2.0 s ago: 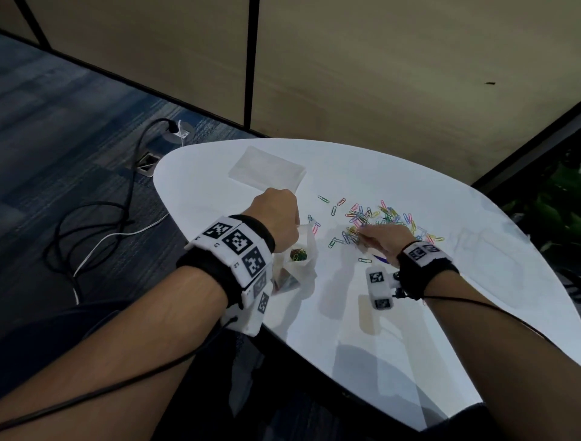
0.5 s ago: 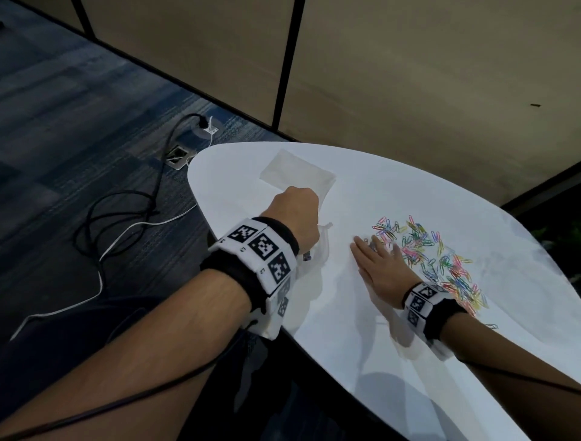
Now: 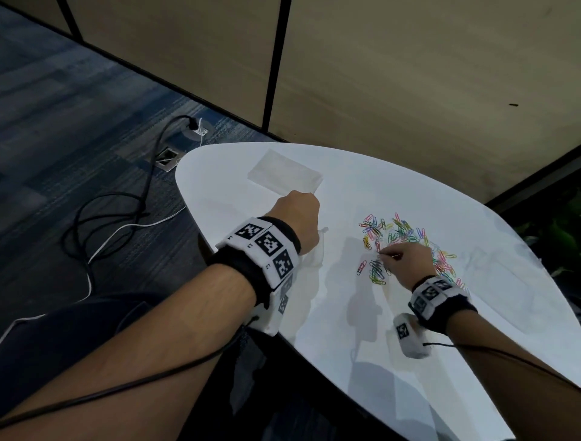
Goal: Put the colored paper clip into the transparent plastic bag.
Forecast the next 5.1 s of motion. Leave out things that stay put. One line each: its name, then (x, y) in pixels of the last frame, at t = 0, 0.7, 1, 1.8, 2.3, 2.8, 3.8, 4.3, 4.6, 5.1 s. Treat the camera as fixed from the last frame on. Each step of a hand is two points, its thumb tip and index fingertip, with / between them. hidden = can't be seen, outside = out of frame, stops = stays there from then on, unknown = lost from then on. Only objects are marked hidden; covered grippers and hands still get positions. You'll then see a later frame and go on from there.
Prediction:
transparent plastic bag: (309, 255) (333, 279) (332, 266) (323, 257) (331, 260) (332, 270) (334, 263) (341, 267) (350, 269) (341, 283)
colored paper clips: (399, 246) (430, 252) (430, 252) (430, 252) (405, 242) (436, 257) (412, 248) (406, 247) (418, 250) (446, 260)
left hand: (313, 224)/(310, 222) (337, 240)/(345, 242) (328, 227)/(331, 229) (316, 221)/(320, 220) (322, 227)/(330, 229) (343, 239)/(345, 239) (330, 233)/(337, 238) (338, 240)/(343, 247) (346, 241)/(349, 251) (351, 246)/(356, 254)
right hand: (382, 255)/(380, 256) (346, 263)/(331, 264) (353, 240)/(339, 236) (364, 245)/(360, 241) (393, 255)/(391, 259) (344, 256)/(340, 249) (397, 270)/(394, 250) (418, 265)/(416, 260) (402, 240)/(393, 234) (353, 264)/(347, 260)

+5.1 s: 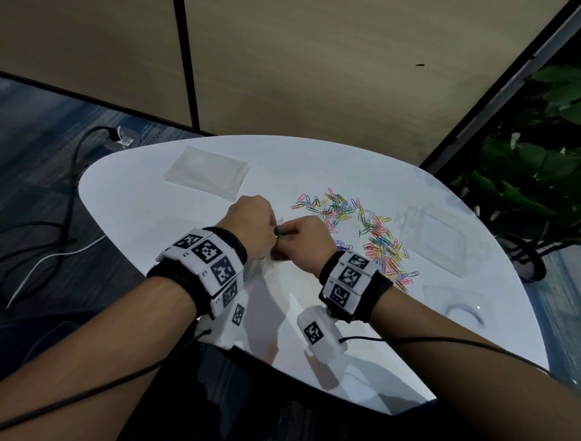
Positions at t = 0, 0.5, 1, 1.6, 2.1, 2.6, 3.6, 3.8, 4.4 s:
transparent plastic bag: (263, 268) (269, 250) (270, 249) (278, 254) (285, 269) (284, 264) (305, 279) (306, 280) (318, 270)
colored paper clips: (363, 227) (363, 227) (363, 227) (335, 220) (367, 223) stops
left hand: (266, 229)/(275, 236) (257, 223)/(264, 228) (259, 225)/(264, 226) (268, 229)/(273, 232) (288, 231)/(298, 236) (277, 230)/(290, 236) (314, 239)/(324, 250) (312, 241)/(321, 255) (314, 238)/(324, 240)
right hand: (275, 247)/(268, 245) (303, 228)/(288, 224) (353, 266)/(347, 253) (343, 230)/(340, 226) (315, 248)/(302, 250) (378, 282)/(373, 263) (333, 248)/(331, 242) (335, 257)/(324, 249) (386, 300)/(402, 264)

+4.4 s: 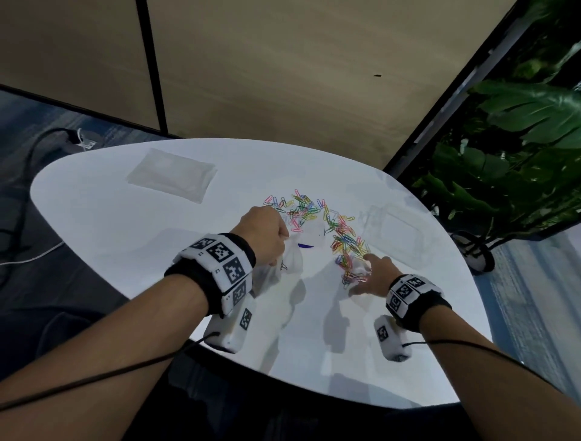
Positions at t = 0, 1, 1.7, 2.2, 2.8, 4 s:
transparent plastic bag: (280, 266) (275, 262) (268, 259) (268, 258) (262, 257) (222, 239)
colored paper clips: (331, 227) (312, 223) (291, 214) (291, 214) (309, 224) (322, 223)
left hand: (275, 235)/(286, 237) (265, 233)/(277, 232) (267, 225)/(277, 225) (260, 226)/(271, 225) (255, 223)/(267, 223) (203, 207)/(216, 208)
right hand: (349, 294)/(364, 260) (337, 221)/(332, 220) (298, 234)/(284, 230) (343, 257)/(361, 247) (339, 233)/(339, 233) (254, 198)/(245, 200)

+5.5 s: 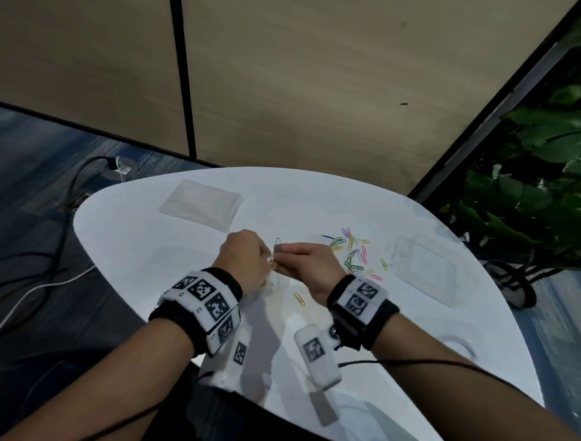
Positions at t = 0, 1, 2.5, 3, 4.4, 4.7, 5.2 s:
transparent plastic bag: (266, 286) (242, 275) (273, 290) (258, 278) (269, 295) (266, 289) (271, 283)
colored paper clips: (352, 253) (352, 253) (352, 253) (335, 263) (325, 283) stops
left hand: (261, 255)/(270, 259) (226, 246)/(240, 248) (275, 250)/(284, 249) (246, 247)/(258, 245) (275, 252)/(281, 253) (267, 251)/(277, 253) (264, 252)/(275, 251)
right hand: (276, 257)/(275, 250) (279, 271)/(279, 260) (290, 264)/(278, 273) (347, 234)/(353, 230) (283, 271)/(278, 270) (292, 260)/(280, 262) (301, 285)/(303, 261)

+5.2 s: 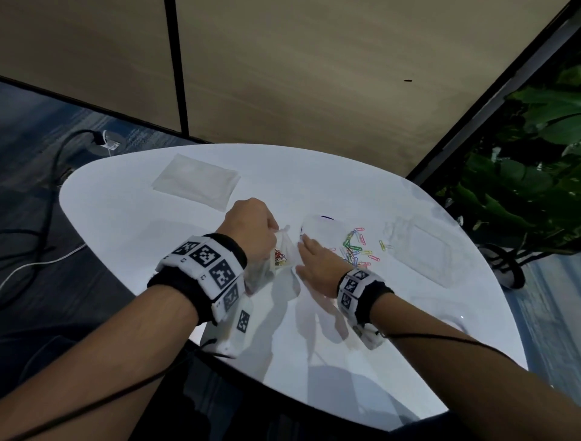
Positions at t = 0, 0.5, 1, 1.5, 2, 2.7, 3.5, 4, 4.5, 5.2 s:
transparent plastic bag: (271, 262) (280, 264) (284, 264) (275, 273) (283, 264) (269, 261) (278, 265) (267, 274) (263, 262) (272, 265)
colored paper clips: (357, 248) (362, 248) (347, 270) (347, 270) (347, 270) (348, 277) (349, 278) (351, 273) (354, 267) (349, 274)
left hand: (264, 229)/(275, 229) (272, 235)/(285, 236) (276, 238)/(286, 244) (283, 233)/(292, 235) (277, 230)/(290, 233) (259, 229)/(271, 229) (272, 235)/(283, 235) (273, 232)/(283, 234) (251, 230)/(262, 230) (265, 234)/(275, 232)
right hand: (299, 265)/(302, 241) (344, 265)/(343, 265) (332, 231)/(327, 229) (296, 252)/(286, 256) (326, 235)/(317, 231) (346, 259)/(345, 241) (345, 247)/(345, 243) (288, 253)/(275, 255) (291, 267)/(300, 242) (350, 269)/(357, 250)

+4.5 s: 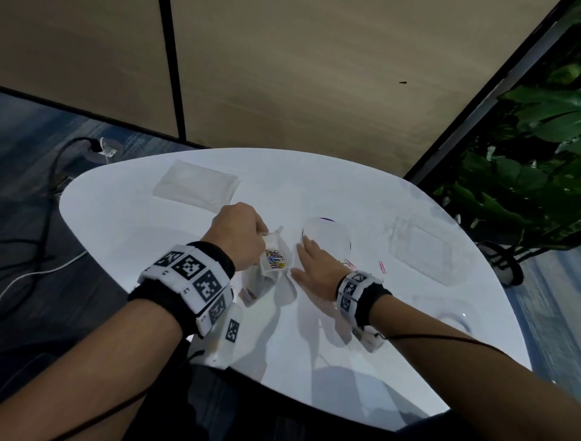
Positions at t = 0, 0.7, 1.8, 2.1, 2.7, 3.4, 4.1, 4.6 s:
transparent plastic bag: (267, 266) (276, 268) (317, 288) (324, 291) (305, 277) (299, 287) (304, 288) (304, 282)
colored paper clips: (356, 268) (351, 275) (374, 312) (374, 312) (361, 312) (350, 311) (361, 320) (348, 296)
left hand: (254, 234)/(265, 234) (268, 238)/(278, 236) (318, 259)/(326, 262) (324, 254)/(332, 257) (297, 242)/(309, 247) (294, 254)/(306, 259) (306, 255)/(317, 259) (293, 255)/(303, 257)
right hand: (293, 270)/(302, 244) (352, 270)/(358, 251) (344, 267)/(339, 264) (338, 273)/(327, 267) (349, 294)/(345, 267) (364, 309)/(359, 310) (327, 266)/(322, 258) (355, 303)/(366, 292)

